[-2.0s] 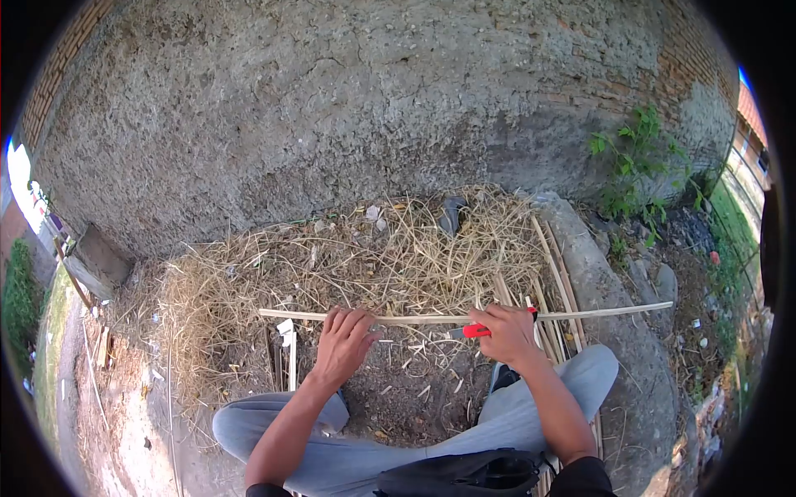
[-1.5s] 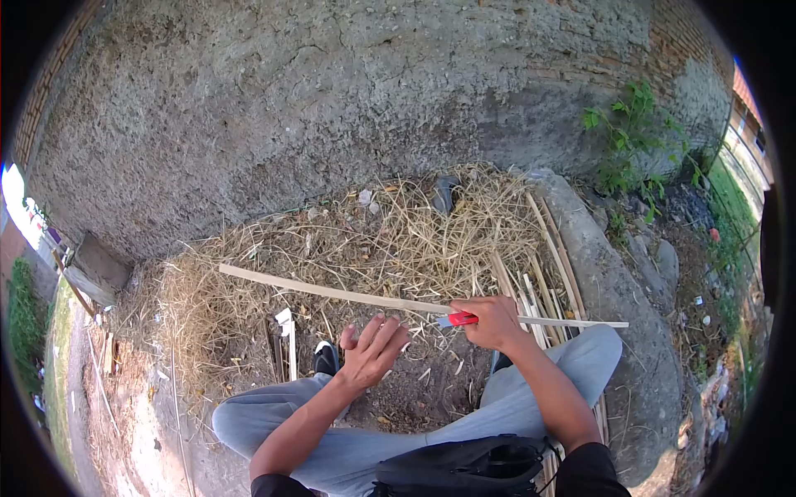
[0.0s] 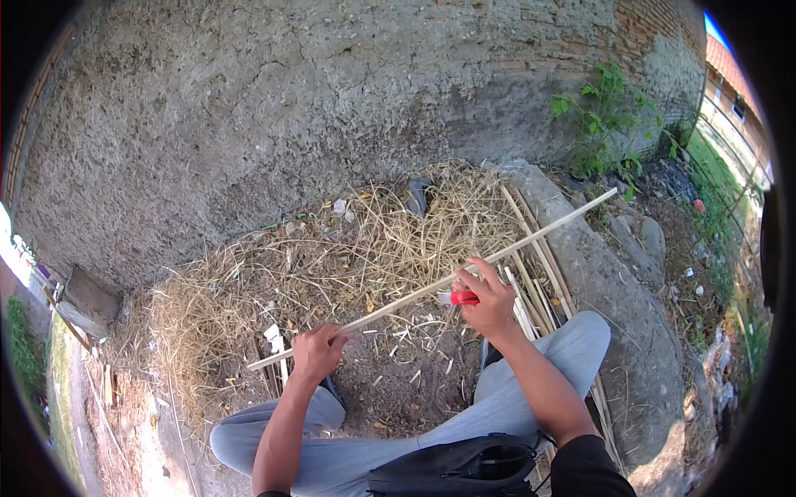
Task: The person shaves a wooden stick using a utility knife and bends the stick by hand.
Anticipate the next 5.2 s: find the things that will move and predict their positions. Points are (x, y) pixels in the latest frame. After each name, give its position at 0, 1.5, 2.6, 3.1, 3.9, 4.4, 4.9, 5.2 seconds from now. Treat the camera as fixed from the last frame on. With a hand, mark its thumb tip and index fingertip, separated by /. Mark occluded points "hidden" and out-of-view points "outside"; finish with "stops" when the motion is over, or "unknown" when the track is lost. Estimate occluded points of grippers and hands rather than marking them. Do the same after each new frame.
long flat wooden stick: (417, 296) (417, 343) (413, 352) (408, 362) (411, 365) (416, 363) (390, 364) (392, 361)
red utility knife: (465, 298) (479, 312) (440, 340) (435, 342) (454, 320) (449, 322) (442, 299) (431, 321)
left hand: (346, 336)/(341, 332) (267, 477)/(256, 460) (382, 341)/(382, 350) (386, 353)/(384, 347) (406, 371)/(417, 378) (411, 363)/(427, 366) (387, 355)/(404, 364) (388, 356)/(398, 367)
right hand: (463, 286)/(461, 272) (456, 302)/(454, 312) (415, 348)/(417, 354) (410, 354)/(415, 360) (432, 311)/(428, 316) (430, 317)/(420, 315) (442, 305)/(444, 290) (429, 323)/(430, 310)

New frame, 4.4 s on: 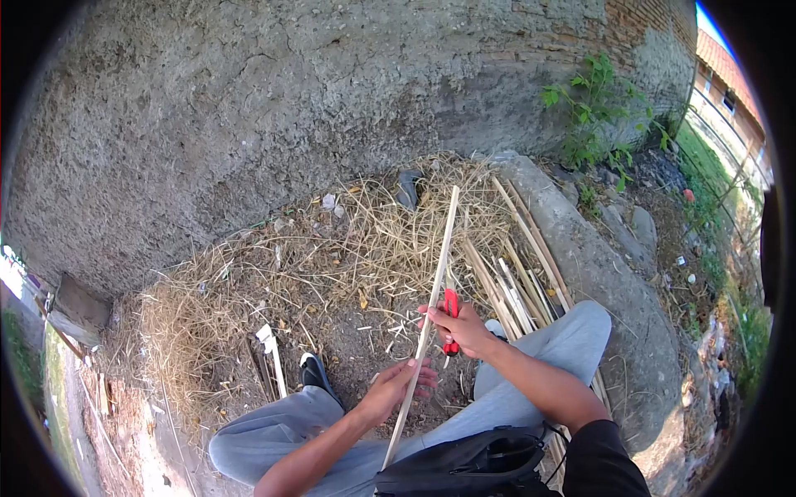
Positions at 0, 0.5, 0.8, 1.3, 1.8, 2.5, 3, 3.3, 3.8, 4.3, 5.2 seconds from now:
long flat wooden stick: (418, 360) (392, 363) (393, 359) (391, 373) (391, 372) (397, 383) (380, 363) (386, 373) (390, 371) stops
red utility knife: (450, 317) (442, 293) (432, 317) (418, 334) (416, 341) (433, 314) (422, 335) (415, 347) (413, 346) (420, 337) (416, 348)
left hand: (413, 361)/(429, 363) (387, 353)/(406, 361) (388, 354)/(400, 366) (389, 363)/(400, 374) (389, 361)/(400, 378) (400, 389)/(393, 397) (378, 363)/(393, 376) (388, 370)/(399, 377) (391, 372)/(394, 385) (393, 372)/(399, 388) (387, 370)/(395, 392)
right hand: (430, 312)/(420, 311) (443, 300)/(443, 283) (431, 318)/(430, 305) (418, 339)/(421, 332) (415, 347)/(418, 341) (430, 318)/(435, 313) (419, 339)/(426, 334) (410, 352)/(415, 346) (413, 353)/(418, 347) (422, 335)/(429, 330) (414, 355)/(420, 348)

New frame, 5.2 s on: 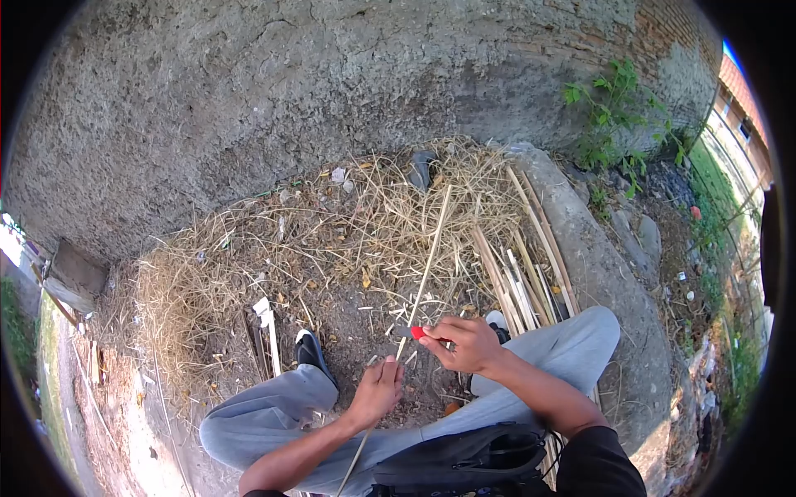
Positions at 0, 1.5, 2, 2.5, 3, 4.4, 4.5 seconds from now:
long flat wooden stick: (399, 354) (407, 377) (406, 385) (383, 367) (391, 361) (395, 369) (396, 368)
red utility knife: (427, 335) (470, 282) (498, 252) (489, 254) (432, 312) (441, 300) (442, 298)
left hand: (393, 357)/(400, 380) (400, 377)/(400, 401) (402, 383)/(398, 411) (384, 361)/(382, 384) (391, 357)/(392, 377) (393, 370)/(396, 388) (395, 371)/(396, 389)
right hand: (424, 343)/(431, 336) (462, 283)/(470, 283) (495, 255)/(501, 257) (491, 256)/(496, 259) (429, 315)/(437, 310) (438, 304)/(447, 301) (441, 304)/(449, 301)

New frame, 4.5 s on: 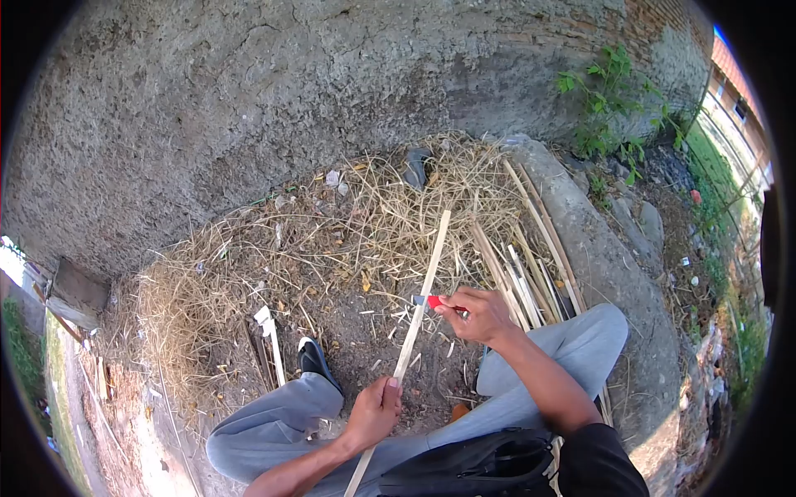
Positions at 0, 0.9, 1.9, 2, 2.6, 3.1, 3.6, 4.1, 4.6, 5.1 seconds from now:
long flat wooden stick: (397, 378) (400, 387) (400, 400) (398, 402) (391, 411) (364, 375) (376, 373) (387, 361) (393, 350) (398, 355)
red utility knife: (442, 303) (461, 276) (468, 273) (467, 275) (505, 275) (467, 267) (468, 296) (465, 293) (463, 293) (430, 324)
left hand: (396, 381)/(398, 398) (398, 390)/(399, 409) (400, 395)/(401, 414) (400, 394)/(400, 413) (390, 411)/(390, 428) (362, 375)/(367, 390) (368, 373)/(374, 396) (379, 361)/(387, 386) (392, 358)/(397, 369) (396, 358)/(408, 369)
right hand: (440, 310)/(449, 306) (454, 280)/(465, 279) (466, 275)/(473, 275) (467, 277)/(473, 278) (502, 279)/(506, 282) (461, 269)/(471, 272) (458, 301)/(463, 298) (462, 297)/(467, 302) (456, 297)/(459, 295) (426, 330)/(435, 324)

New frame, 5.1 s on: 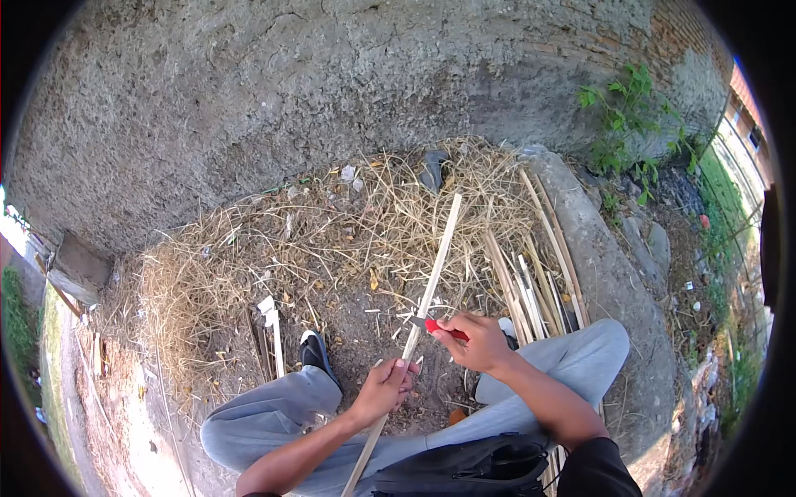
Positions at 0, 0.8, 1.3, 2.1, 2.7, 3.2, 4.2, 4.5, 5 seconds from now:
red utility knife: (442, 329) (433, 342) (460, 344) (459, 351) (481, 349) (483, 355) (432, 341) stops
left hand: (404, 361)/(415, 373) (401, 361)/(408, 374) (399, 363)/(406, 376) (401, 363)/(408, 377) (401, 365)/(408, 379) (403, 366)/(409, 380) (402, 367)/(407, 384) stops
right hand: (437, 335)/(447, 330) (425, 353)/(433, 337) (531, 308)/(447, 336) (497, 328)/(453, 349) (555, 320)/(476, 351) (559, 328)/(478, 355) (428, 346)/(438, 343) (424, 345)/(435, 343) (424, 342)/(433, 338)

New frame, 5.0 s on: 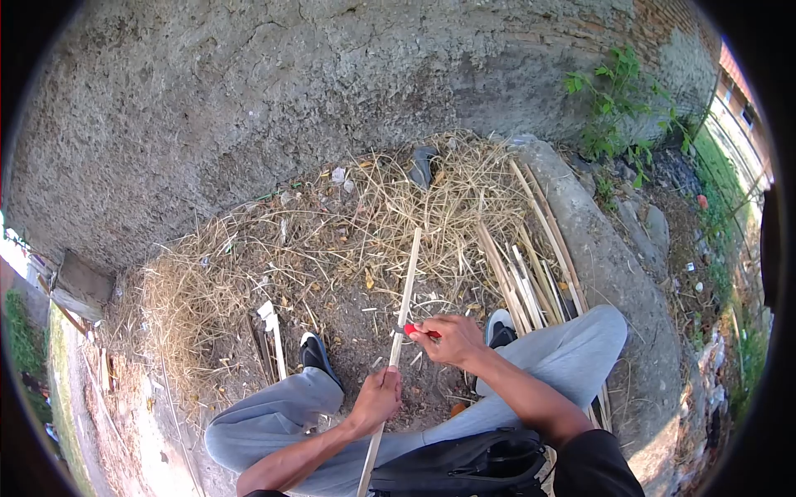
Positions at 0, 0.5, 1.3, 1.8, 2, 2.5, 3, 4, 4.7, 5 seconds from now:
long flat wooden stick: (393, 365) (396, 362) (386, 349) (388, 346) (392, 362) (387, 350) (384, 358) (403, 384) (384, 355) (392, 364)
red utility knife: (419, 331) (426, 330) (420, 304) (423, 291) (495, 251) (428, 295) (421, 294) (476, 240) (424, 304) (431, 296)
left hand: (394, 366)/(400, 385) (396, 364)/(401, 380) (389, 347)/(394, 363) (395, 353)/(396, 368) (399, 364)/(401, 382) (388, 349)/(391, 368) (386, 356)/(392, 377) (401, 392)/(403, 413) (383, 359)/(386, 379) (393, 367)/(397, 386)
right hand: (414, 337)/(424, 332) (425, 338)/(425, 323) (424, 307)/(427, 310) (429, 288)/(430, 288) (494, 255)/(495, 256) (434, 297)/(437, 298) (423, 292)/(425, 291) (478, 239)/(479, 241) (430, 305)/(431, 302) (436, 292)/(437, 289)

